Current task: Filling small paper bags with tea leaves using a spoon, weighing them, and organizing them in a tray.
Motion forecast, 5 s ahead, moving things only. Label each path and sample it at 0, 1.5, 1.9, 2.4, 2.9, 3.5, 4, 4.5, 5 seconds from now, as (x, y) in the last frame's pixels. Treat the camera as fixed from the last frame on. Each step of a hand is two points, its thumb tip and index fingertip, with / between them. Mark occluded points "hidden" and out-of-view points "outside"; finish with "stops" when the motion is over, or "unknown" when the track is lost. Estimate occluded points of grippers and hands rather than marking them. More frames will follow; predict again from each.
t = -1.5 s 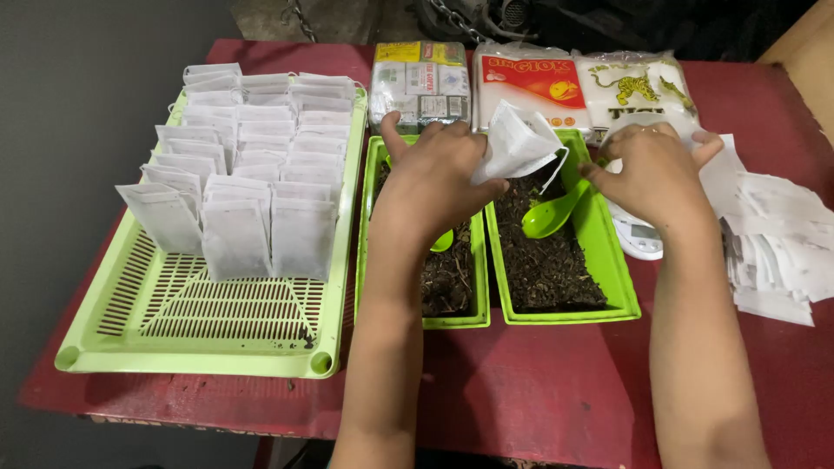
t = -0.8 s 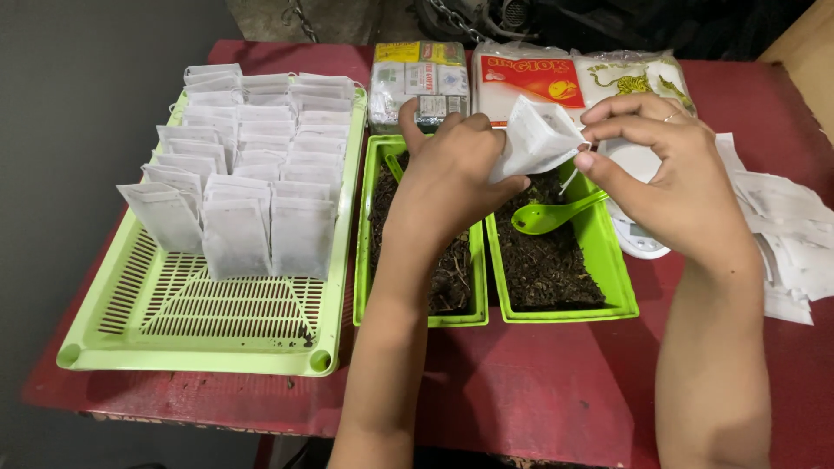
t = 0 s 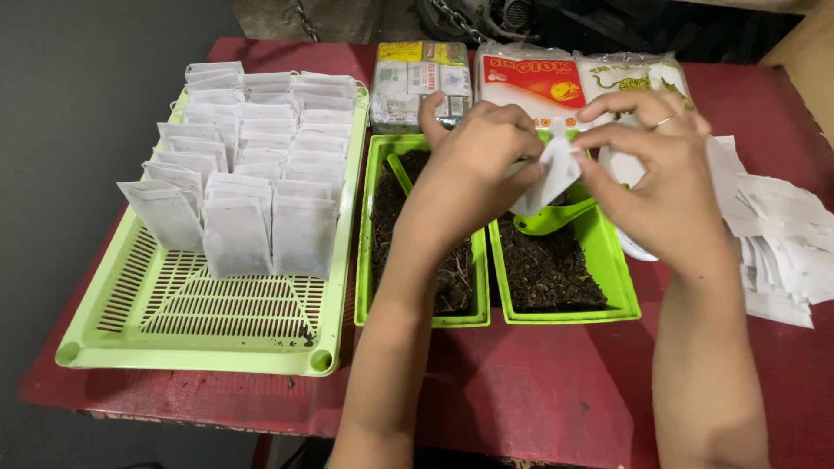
white paper tea bag: (547, 176) (572, 83) (579, 95) (570, 92) (581, 150) (561, 162) (561, 176) (557, 172) (538, 180)
left hand: (547, 170)/(538, 176) (550, 168)/(520, 155) (534, 159)/(525, 170) (562, 174)/(539, 130) (543, 217)/(524, 193) (540, 129)/(540, 127) (554, 150)/(557, 127) (554, 153)/(545, 147) (539, 150)/(539, 153)
right hand: (575, 156)/(570, 153) (578, 151)/(577, 128) (573, 161)/(591, 161) (578, 161)/(584, 153) (600, 151)/(601, 134) (583, 149)/(585, 127) (568, 160)/(593, 153) (560, 157)/(585, 154) (561, 170)/(551, 145)

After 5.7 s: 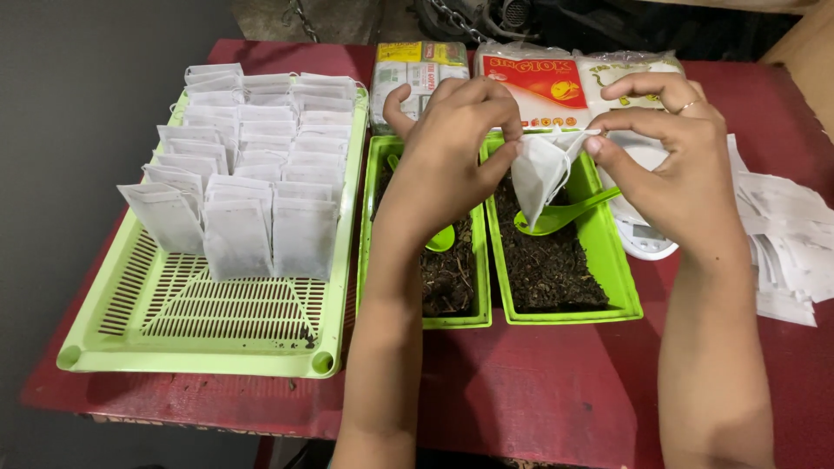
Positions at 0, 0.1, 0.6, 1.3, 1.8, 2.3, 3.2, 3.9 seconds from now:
white paper tea bag: (545, 169) (546, 170) (557, 163) (558, 165) (552, 162) (561, 158) (533, 142) (535, 147)
green plastic spoon: (560, 215) (560, 215) (560, 215) (560, 215) (560, 215) (560, 215) (562, 214) (540, 204)
left hand: (512, 147)/(510, 148) (514, 144)/(514, 145) (589, 217)/(565, 127) (550, 204)/(541, 167) (536, 198)/(530, 164) (537, 220)/(530, 162) (501, 194)/(480, 155) (500, 196)/(486, 160)
right hand: (587, 136)/(591, 129) (586, 136)/(590, 127) (596, 133)/(593, 129) (592, 185)/(594, 135) (591, 160)/(585, 146) (606, 147)/(614, 130) (586, 210)/(584, 197) (566, 192)/(565, 180)

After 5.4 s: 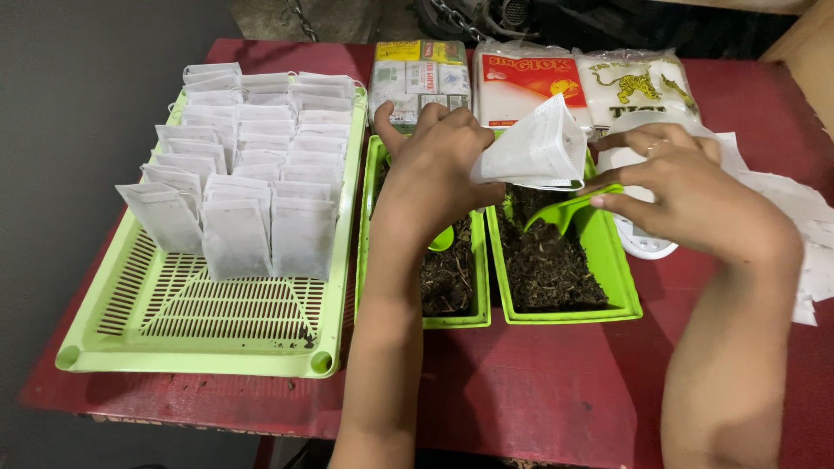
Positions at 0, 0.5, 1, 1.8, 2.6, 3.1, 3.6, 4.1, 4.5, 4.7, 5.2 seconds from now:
white paper tea bag: (536, 149) (538, 152) (537, 153) (534, 163) (530, 173) (541, 163) (511, 144) (511, 146) (524, 144) (545, 139) (552, 136)
green plastic spoon: (566, 208) (546, 203) (567, 207) (574, 214) (635, 140) (620, 131) (640, 86) (568, 208) (571, 220) stops
left hand: (501, 196)/(485, 162) (502, 197)/(484, 162) (500, 199)/(484, 168) (497, 200)/(480, 190) (489, 215)/(483, 208) (526, 218)/(494, 210) (503, 189)/(471, 183) (501, 188)/(465, 194) (513, 189)/(474, 193) (530, 193)/(497, 186) (537, 186)/(497, 179)
right hand: (597, 209)/(595, 202) (585, 191)/(582, 188) (591, 191)/(586, 191) (615, 183)/(606, 184) (718, 99)/(701, 102) (668, 121)/(652, 112) (725, 79)/(705, 77) (594, 177)/(611, 180) (629, 158)/(654, 178) (582, 177)/(594, 163) (551, 186)/(544, 174)

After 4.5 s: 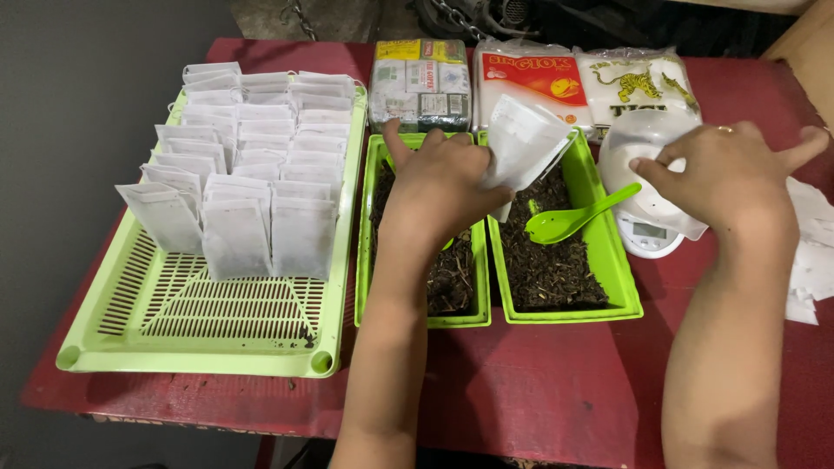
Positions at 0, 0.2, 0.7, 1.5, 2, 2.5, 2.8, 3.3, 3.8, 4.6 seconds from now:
white paper tea bag: (524, 145) (545, 140) (552, 136) (572, 112) (572, 94) (578, 82) (606, 76) (592, 81) (568, 103) (593, 114)
left hand: (513, 189)/(474, 193) (529, 193)/(496, 186) (536, 186)/(496, 180) (546, 175)/(509, 154) (531, 164)/(530, 154) (547, 162)/(504, 171) (526, 147)/(518, 152) (554, 160)/(530, 165) (539, 169)/(527, 151) (563, 198)/(529, 161)
right hand: (629, 158)/(654, 178) (581, 177)/(593, 163) (551, 186)/(543, 174) (570, 149)/(565, 121) (590, 128)/(598, 121) (581, 144)/(573, 106) (586, 135)/(582, 113) (575, 135)/(579, 129) (567, 158)/(566, 151) (587, 139)/(592, 142)

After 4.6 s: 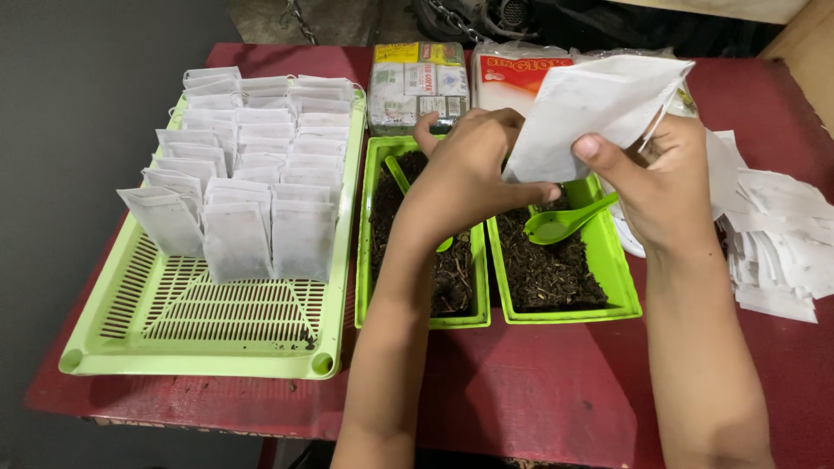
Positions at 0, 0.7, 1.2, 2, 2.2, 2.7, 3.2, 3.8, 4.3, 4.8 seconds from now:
white paper tea bag: (589, 115) (589, 128) (594, 119) (575, 125) (572, 126) (575, 124) (668, 97) (717, 108) (690, 116) (690, 116)
left hand: (561, 198)/(527, 162) (555, 146)/(553, 143) (561, 145)/(545, 145) (536, 130)/(526, 158) (526, 140)/(514, 147) (532, 132)/(522, 141) (622, 95)/(620, 109) (675, 108)/(674, 117) (666, 101)/(647, 78) (652, 99)/(635, 95)
right hand: (583, 140)/(589, 142) (578, 140)/(574, 115) (575, 139)/(578, 126) (602, 121)/(596, 137) (592, 131)/(594, 139) (596, 127)/(608, 128) (688, 108)/(698, 113) (738, 119)/(743, 116) (745, 136)/(753, 115) (743, 141)/(746, 128)

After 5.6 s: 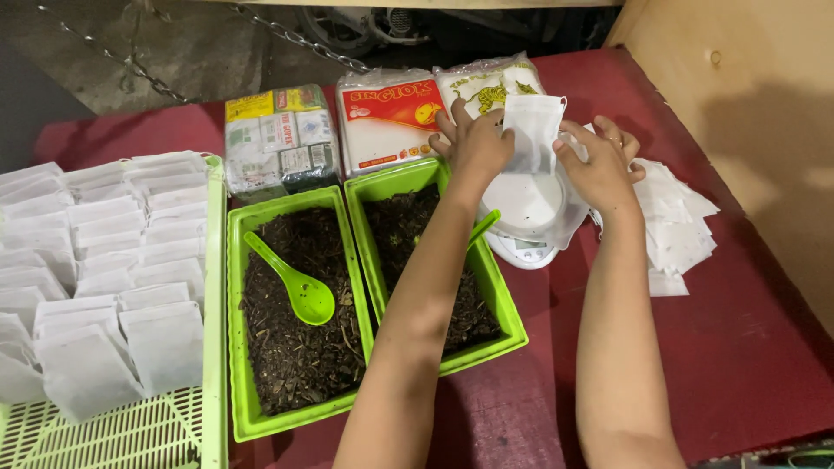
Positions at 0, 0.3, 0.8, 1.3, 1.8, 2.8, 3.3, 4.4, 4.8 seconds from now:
white paper tea bag: (532, 133) (538, 133) (525, 137) (408, 145) (174, 230) (148, 379) (175, 377) (143, 378) (143, 378)
left hand: (509, 131)/(500, 113) (511, 130)/(508, 124) (490, 129)/(486, 124) (366, 124)/(365, 119) (104, 243)/(105, 239) (3, 395)/(40, 370) (118, 306)/(118, 298) (552, 173)/(562, 180) (593, 193)/(620, 188)
right hand: (560, 142)/(562, 127) (563, 138)/(569, 132) (557, 136)/(565, 133) (442, 139)/(450, 139) (215, 226)/(229, 207) (162, 357)/(166, 345) (176, 333)/(184, 324) (624, 158)/(612, 159) (642, 179)/(652, 164)

